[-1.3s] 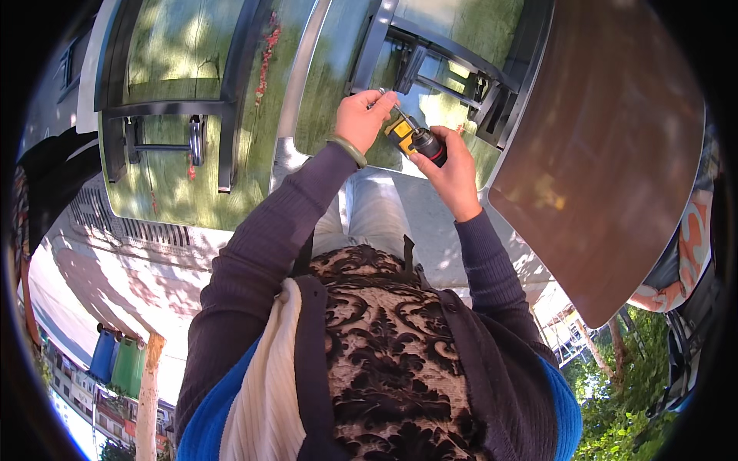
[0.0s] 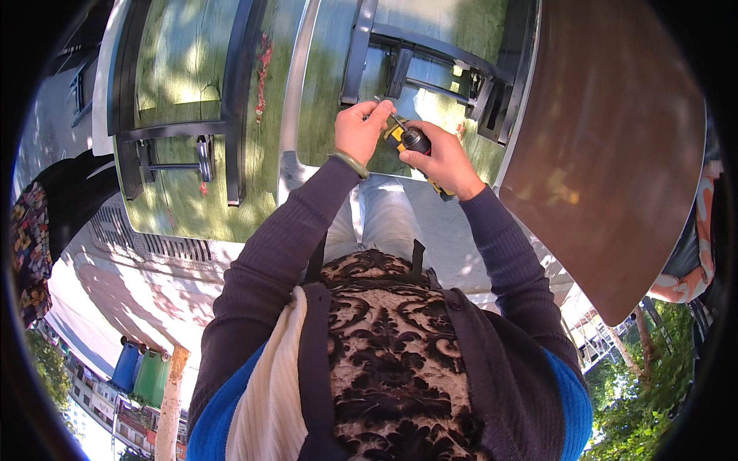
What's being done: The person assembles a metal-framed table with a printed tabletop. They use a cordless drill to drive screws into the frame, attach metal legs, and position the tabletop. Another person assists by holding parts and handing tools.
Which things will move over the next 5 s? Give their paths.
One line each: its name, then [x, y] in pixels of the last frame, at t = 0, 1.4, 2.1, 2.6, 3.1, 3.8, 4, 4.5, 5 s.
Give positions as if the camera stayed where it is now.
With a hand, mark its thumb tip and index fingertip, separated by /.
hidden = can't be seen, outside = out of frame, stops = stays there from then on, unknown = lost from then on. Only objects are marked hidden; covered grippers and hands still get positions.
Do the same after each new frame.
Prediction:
yellow and black cordless drill: [412, 142] [420, 163] [472, 189] [472, 179] [457, 158] [403, 101] [402, 101] [395, 87] [390, 95]
handful of silver screws: hidden [324, 143] [358, 129] [370, 131] [390, 137] [321, 164] [322, 160] stops
left hand: [388, 103]/[393, 112] [327, 125]/[339, 126] [358, 108]/[374, 102] [359, 101]/[379, 102] [390, 107]/[403, 118] [317, 137]/[324, 149] [320, 132]/[326, 144] [369, 95]/[370, 119] [326, 134]/[330, 144]
right hand: [405, 154]/[410, 129] [406, 175]/[429, 138] [455, 208]/[465, 187] [459, 199]/[466, 176] [443, 182]/[453, 150] [393, 121]/[405, 100] [393, 121]/[404, 102] [393, 107]/[405, 89] [395, 111]/[400, 94]

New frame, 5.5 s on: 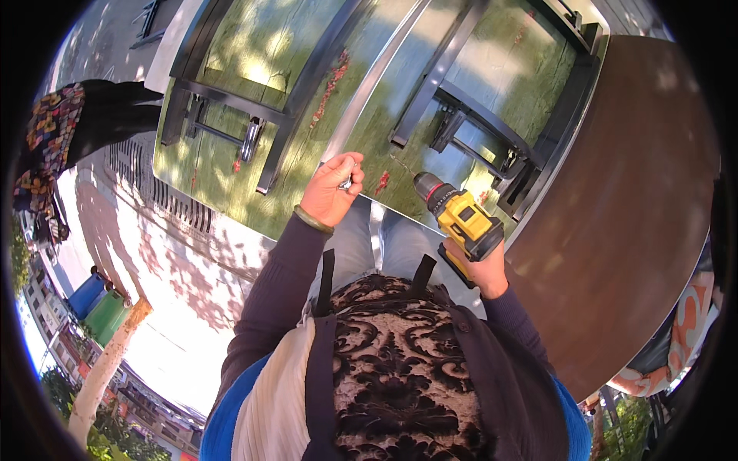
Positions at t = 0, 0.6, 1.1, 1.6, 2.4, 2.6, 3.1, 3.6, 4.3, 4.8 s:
yellow and black cordless drill: [461, 219] [324, 255] [284, 204] [292, 179] [283, 161] [285, 161] [295, 159] [288, 159] [241, 253] [253, 251]
handful of silver screws: [345, 183] [253, 207] [239, 205] [241, 206] [244, 209] [244, 208] [237, 204] [223, 207] [214, 203] [223, 197]
left hand: [344, 159]/[358, 157] [247, 184]/[257, 187] [236, 178]/[246, 190] [245, 193]/[248, 207] [246, 197]/[252, 200] [246, 193]/[253, 195] [236, 191]/[245, 188] [221, 193]/[228, 188] [209, 184]/[212, 185] [214, 177]/[223, 177]
right hand: [448, 241]/[454, 220] [311, 278]/[316, 259] [270, 224]/[281, 208] [280, 202]/[292, 191] [277, 185]/[283, 174] [278, 185]/[284, 172] [290, 184]/[298, 170] [290, 184]/[297, 168] [242, 279]/[241, 255] [250, 276]/[251, 254]

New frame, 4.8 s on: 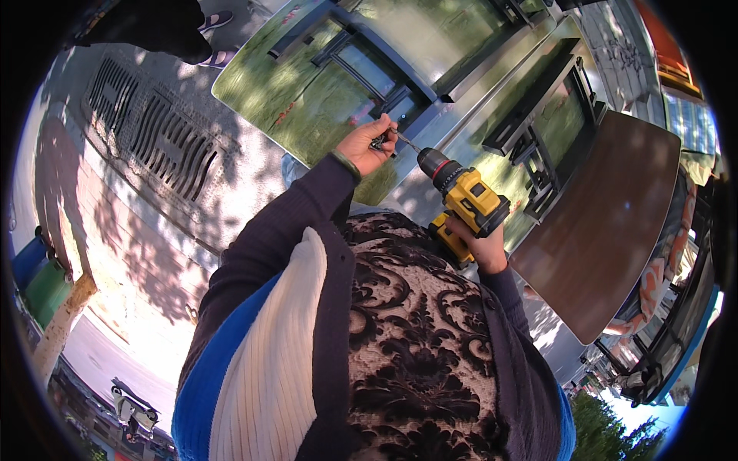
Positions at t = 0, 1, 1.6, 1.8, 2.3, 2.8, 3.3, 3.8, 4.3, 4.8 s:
yellow and black cordless drill: [468, 197] [437, 151] [436, 148] [437, 142] [434, 135] [431, 113] [452, 134] [405, 130] [361, 108] [340, 73]
handful of silver screws: [378, 141] [344, 169] [342, 168] [344, 167] [359, 160] [353, 153] [341, 127] [327, 98] [294, 77] [294, 80]
left hand: [382, 116]/[387, 120] [349, 143]/[352, 161] [345, 142]/[349, 159] [348, 144]/[353, 158] [363, 143]/[373, 147] [358, 135]/[367, 138] [348, 124]/[354, 129] [330, 73]/[338, 80] [300, 52]/[307, 57] [302, 56]/[309, 72]
right hand: [448, 222]/[454, 201] [427, 173]/[431, 162] [427, 169]/[431, 162] [428, 164]/[430, 157] [432, 154]/[434, 140] [438, 131]/[436, 122] [452, 159]/[450, 141] [384, 155]/[389, 136] [336, 131]/[347, 111] [318, 91]/[334, 76]

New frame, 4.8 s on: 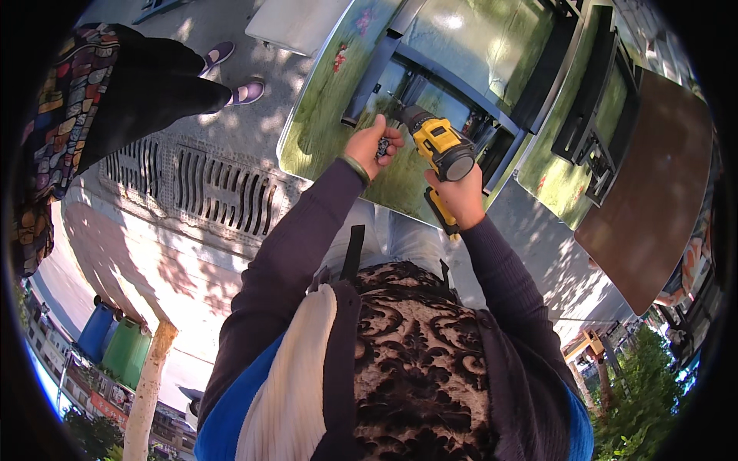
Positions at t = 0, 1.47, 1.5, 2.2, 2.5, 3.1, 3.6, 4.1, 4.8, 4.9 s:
yellow and black cordless drill: [442, 148] [405, 112] [405, 113] [481, 207] [482, 214] [488, 219] [474, 203] [417, 138] [420, 131] [421, 131]
handful of silver screws: [382, 146] hidden hidden [371, 133] [387, 148] [387, 153] [376, 154] [351, 154] hidden hidden
left hand: [380, 116]/[394, 134] [398, 122]/[387, 144] [397, 124]/[387, 145] [366, 111]/[393, 108] [391, 133]/[413, 126] [399, 136]/[412, 133] [393, 129]/[400, 130] [352, 123]/[366, 140] [407, 136]/[401, 151] [409, 136]/[402, 150]
right hand: [427, 174]/[435, 150] [409, 128]/[415, 107] [410, 129]/[415, 105] [461, 230]/[466, 208] [465, 234]/[468, 214] [471, 237]/[473, 218] [458, 226]/[463, 206] [409, 159]/[418, 139] [410, 157]/[419, 134] [409, 155]/[419, 133]

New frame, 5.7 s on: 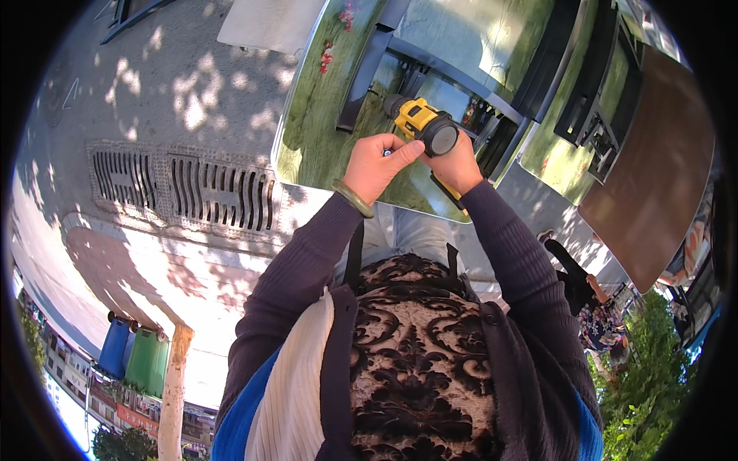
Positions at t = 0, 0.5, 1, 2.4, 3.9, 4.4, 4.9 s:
yellow and black cordless drill: [424, 126] [420, 126] [421, 154] outside outside stops
handful of silver screws: hidden hidden [386, 232] [124, 221] hidden hidden hidden
left hand: [420, 145]/[410, 159] [377, 137]/[382, 162] [384, 211]/[393, 216] [120, 197]/[122, 211] unknown
right hand: [417, 148]/[422, 127] [417, 146]/[420, 124] [420, 166]/[422, 145] outside outside outside outside

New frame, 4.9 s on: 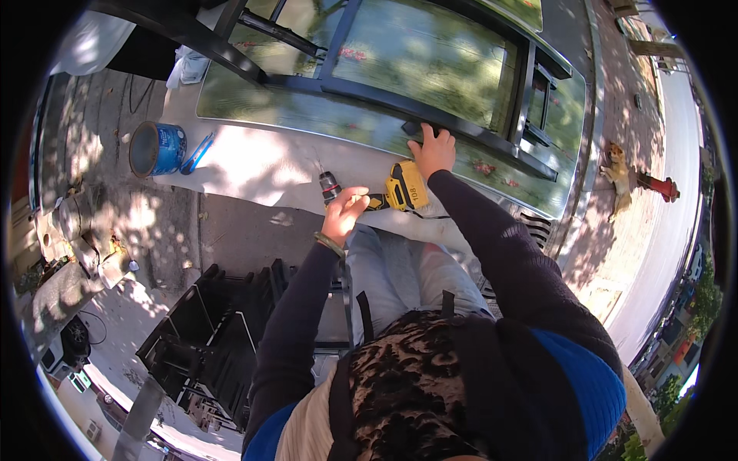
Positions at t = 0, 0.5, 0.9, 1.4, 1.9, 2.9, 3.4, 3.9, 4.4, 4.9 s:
black plastic end caps: [413, 130] [392, 140] [347, 144] [429, 96] hidden hidden hidden hidden hidden hidden
black metal folding table legs: [461, 129] [461, 129] [448, 122] [620, 117] [685, 198] [694, 209] [702, 233] [694, 208] [687, 216] [692, 219]
left hand: [363, 198]/[365, 192] [372, 118]/[385, 120] [323, 132]/[341, 134] [398, 52]/[416, 60] unknown
right hand: [414, 144]/[428, 127] [389, 152]/[385, 129] [391, 109]/[392, 95] [618, 139]/[624, 132] [686, 212]/[688, 207] [684, 219]/[686, 213] unknown

